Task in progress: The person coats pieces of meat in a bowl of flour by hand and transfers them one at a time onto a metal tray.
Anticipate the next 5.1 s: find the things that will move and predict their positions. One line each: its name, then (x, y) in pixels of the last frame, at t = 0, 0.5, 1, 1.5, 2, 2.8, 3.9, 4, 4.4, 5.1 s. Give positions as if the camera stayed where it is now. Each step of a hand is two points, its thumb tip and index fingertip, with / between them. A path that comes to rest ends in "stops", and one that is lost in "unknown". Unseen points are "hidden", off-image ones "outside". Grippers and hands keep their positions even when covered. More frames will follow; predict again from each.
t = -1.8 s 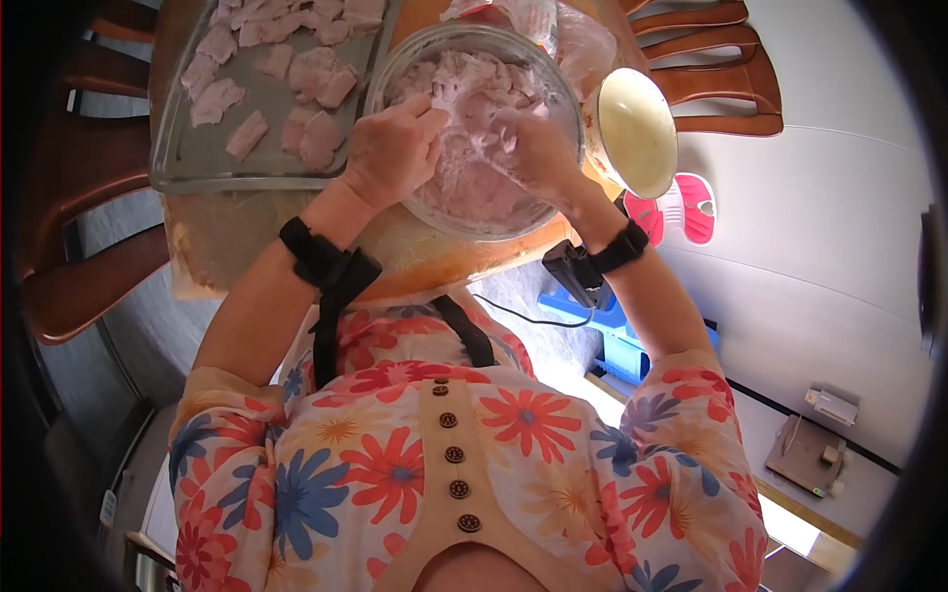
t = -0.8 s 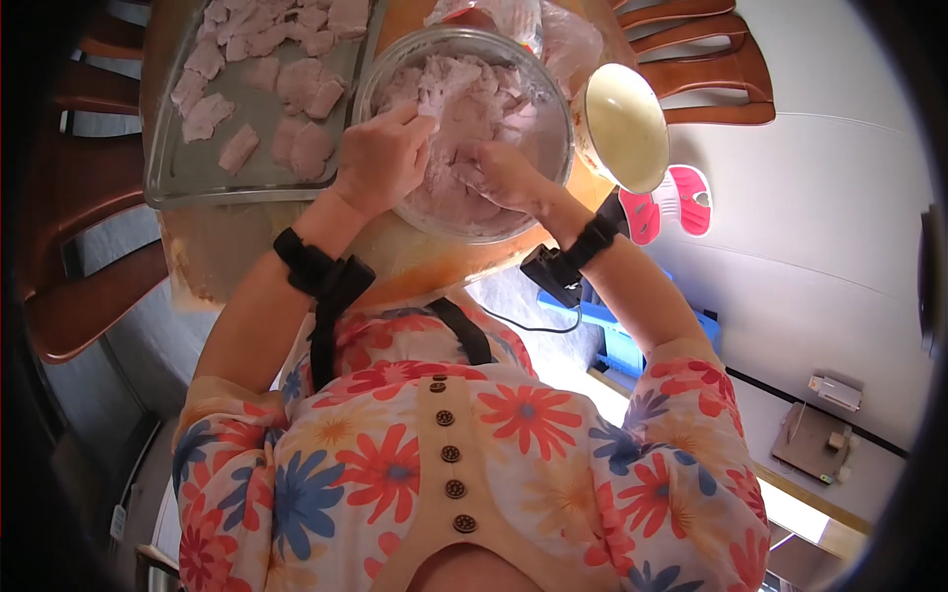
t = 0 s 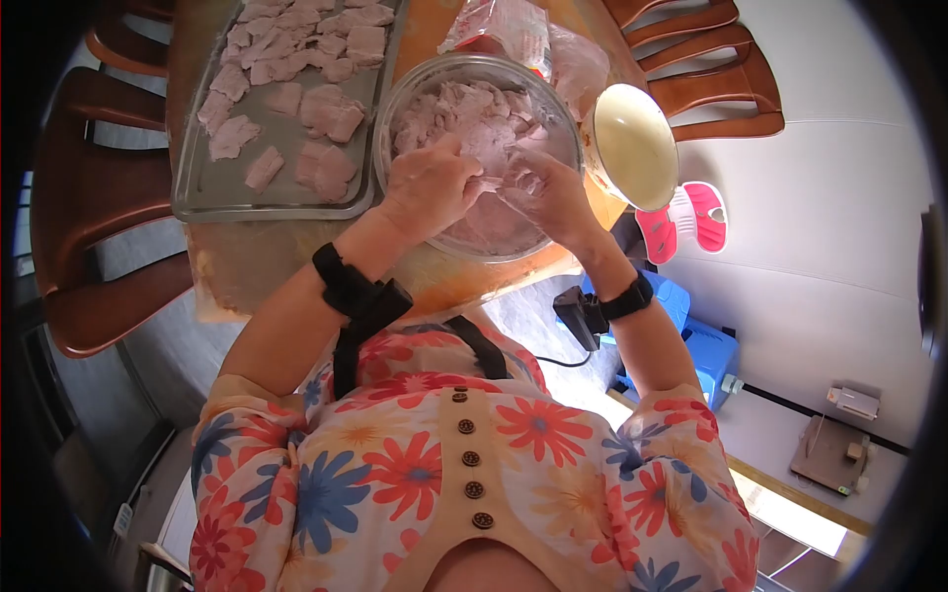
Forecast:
floured oblong meat slice: (489, 181) (353, 67) (361, 76) stops
floured wide meat slice: hidden hidden hidden (501, 147) (472, 198) (469, 215) (480, 187) (485, 184) (483, 198) (466, 187)
left hand: (476, 189)/(472, 175) (348, 75)/(343, 75) (348, 70)/(347, 65) (423, 133)/(430, 124) (435, 148)/(443, 139) (434, 146)/(442, 139) (433, 147)/(435, 142) stops
right hand: (504, 195)/(507, 179) (455, 195)/(458, 157) (455, 205)/(465, 183) (487, 165)/(503, 159) (470, 213)/(473, 204) (463, 224)/(469, 219) (479, 184)/(478, 177) (476, 192)/(478, 184) (481, 199)/(491, 189) (500, 216)/(503, 203)

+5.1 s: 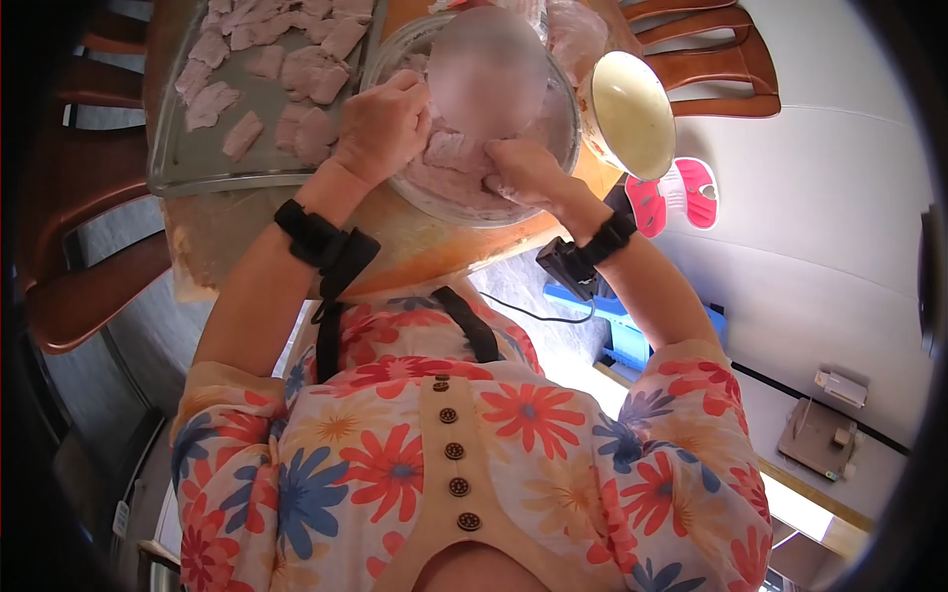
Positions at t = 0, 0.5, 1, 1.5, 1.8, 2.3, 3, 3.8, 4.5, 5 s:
floured wide meat slice: (456, 151) (455, 150) (455, 151) (456, 151) (470, 153) (490, 149) (462, 149) (409, 90) (262, 78) (262, 78)
floured small meat piece: hidden hidden hidden hidden hidden hidden hidden hidden (503, 137) (481, 158)
left hand: (423, 106)/(424, 101) (424, 104)/(432, 98) (424, 106)/(430, 100) (425, 106)/(430, 98) (423, 106)/(426, 101) (424, 105)/(428, 101) (431, 112)/(432, 106) (400, 98)/(399, 89) (233, 76)/(229, 69) (430, 109)/(436, 101)
right hand: (492, 181)/(495, 168) (443, 143)/(444, 142) (434, 161)/(439, 160) (462, 154)/(459, 138) (481, 156)/(473, 139) (482, 162)/(484, 157) (478, 154)/(485, 142) (501, 162)/(510, 157) (492, 139)/(495, 136) (485, 166)/(484, 153)

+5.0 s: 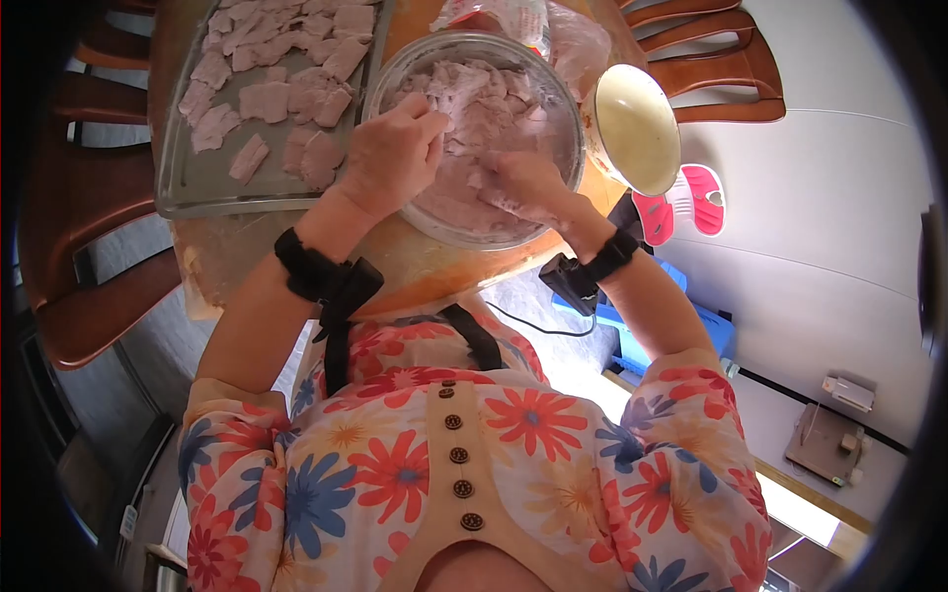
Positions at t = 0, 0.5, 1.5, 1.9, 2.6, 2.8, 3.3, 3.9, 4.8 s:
floured small meat piece: (486, 178) (463, 163) (465, 178) (484, 172) (480, 172) (465, 164) (367, 123) (320, 123) (268, 127)
left hand: (432, 133)/(438, 125) (433, 142)/(441, 132) (433, 137)/(440, 131) (433, 138)/(440, 132) (432, 139)/(438, 131) (449, 156)/(453, 145) (353, 127)/(348, 118) (262, 109)/(260, 93) (450, 145)/(453, 140)
right hand: (490, 186)/(488, 172) (462, 171)/(459, 169) (458, 184)/(462, 180) (465, 182)/(476, 173) (467, 181)/(464, 165) (469, 178)/(467, 166) (502, 163)/(504, 151) (494, 158)/(503, 162) (488, 173)/(490, 160)

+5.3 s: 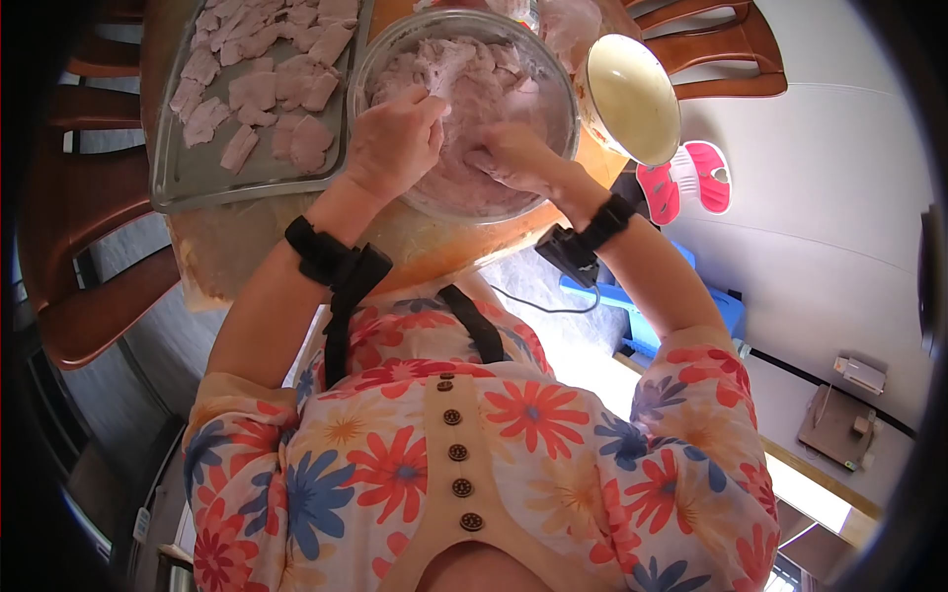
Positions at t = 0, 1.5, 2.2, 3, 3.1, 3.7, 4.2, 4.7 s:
floured narrow meat piece: (477, 157) (466, 140) (475, 140) (463, 125) (442, 149) (447, 133) (448, 118) (236, 122)
left hand: (434, 119)/(440, 112) (433, 117)/(437, 112) (455, 150)/(456, 136) (417, 103)/(426, 94) (416, 104)/(425, 95) (414, 106)/(426, 96) (430, 113)/(428, 100) (225, 123)/(228, 126)
right hand: (470, 159)/(470, 154) (462, 155)/(459, 143) (472, 161)/(479, 136) (443, 140)/(445, 133) (431, 149)/(436, 144) (450, 154)/(443, 134) (463, 147)/(457, 126) (432, 147)/(435, 143)

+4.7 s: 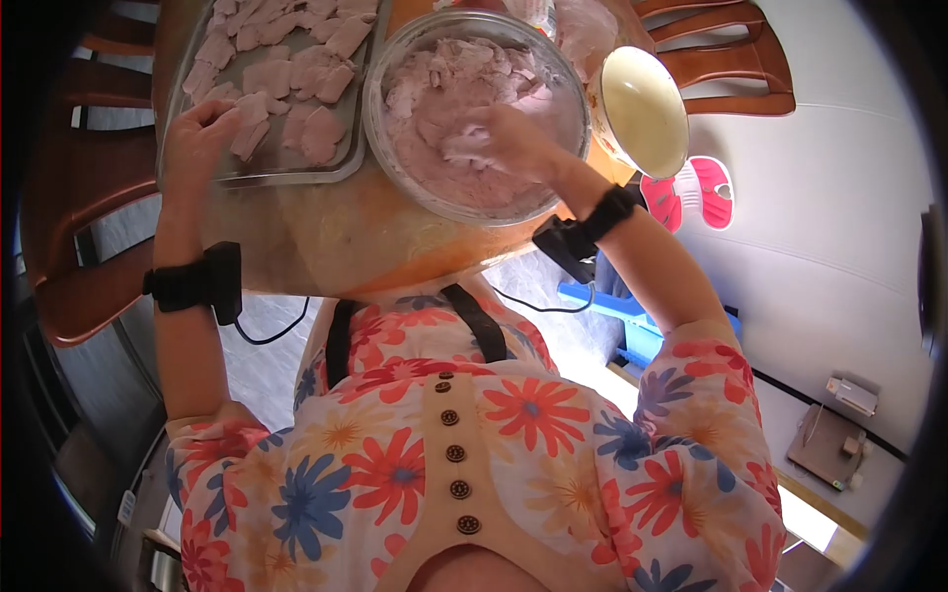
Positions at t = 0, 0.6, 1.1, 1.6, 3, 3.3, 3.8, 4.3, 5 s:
floured meat slice: hidden (489, 135) (471, 184) (455, 135) (469, 132) (508, 119) (492, 145) (486, 124) (496, 151)
left hand: (238, 108)/(241, 112) (236, 99)/(235, 87) (433, 97)/(442, 90) (433, 105)/(441, 96) (431, 106)/(433, 103) stops
right hand: (445, 146)/(447, 143) (473, 135)/(479, 125) (462, 178)/(474, 166) (444, 131)/(444, 127) (471, 140)/(468, 126) (501, 133)/(498, 123) (478, 142)/(485, 143) (475, 136)/(473, 126) (484, 159)/(481, 154)

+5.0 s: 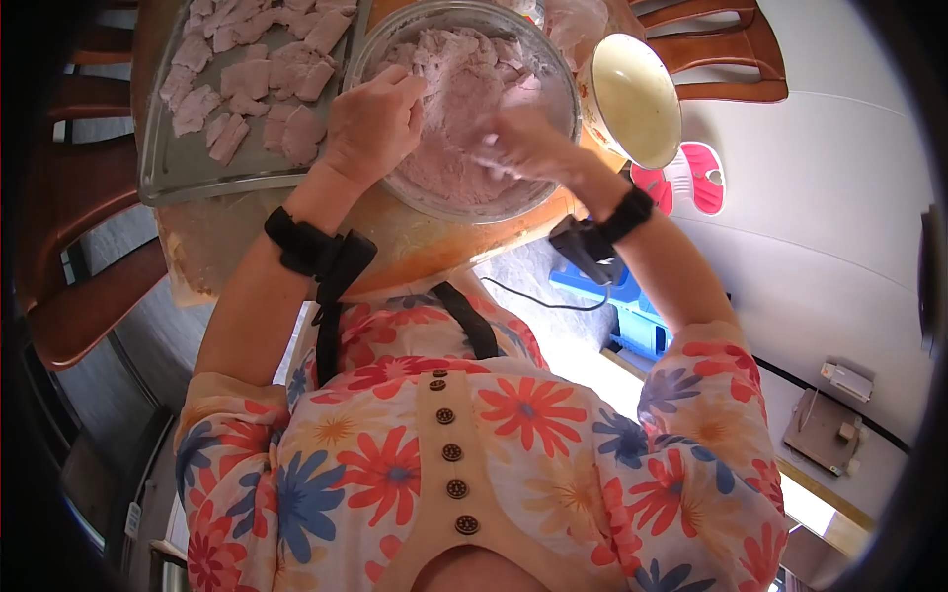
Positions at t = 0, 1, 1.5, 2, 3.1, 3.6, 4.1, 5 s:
floured meat slice: (483, 145) (471, 117) (333, 48) (206, 89) (221, 95) stops
floured flat meat slice: hidden hidden (514, 98) (492, 115) (498, 122) (488, 120) (447, 139) (439, 146)
left hand: (416, 100)/(416, 98) (458, 128)/(460, 103) (323, 51)/(316, 44) (205, 83)/(204, 83) (415, 100)/(416, 99) (418, 99)/(418, 97) stops
right hand: (471, 154)/(468, 148) (482, 119)/(481, 104) (512, 106)/(518, 91) (482, 112)/(489, 103) (474, 127)/(479, 117) (478, 132)/(483, 112) (460, 153)/(455, 133) (424, 156)/(438, 153)

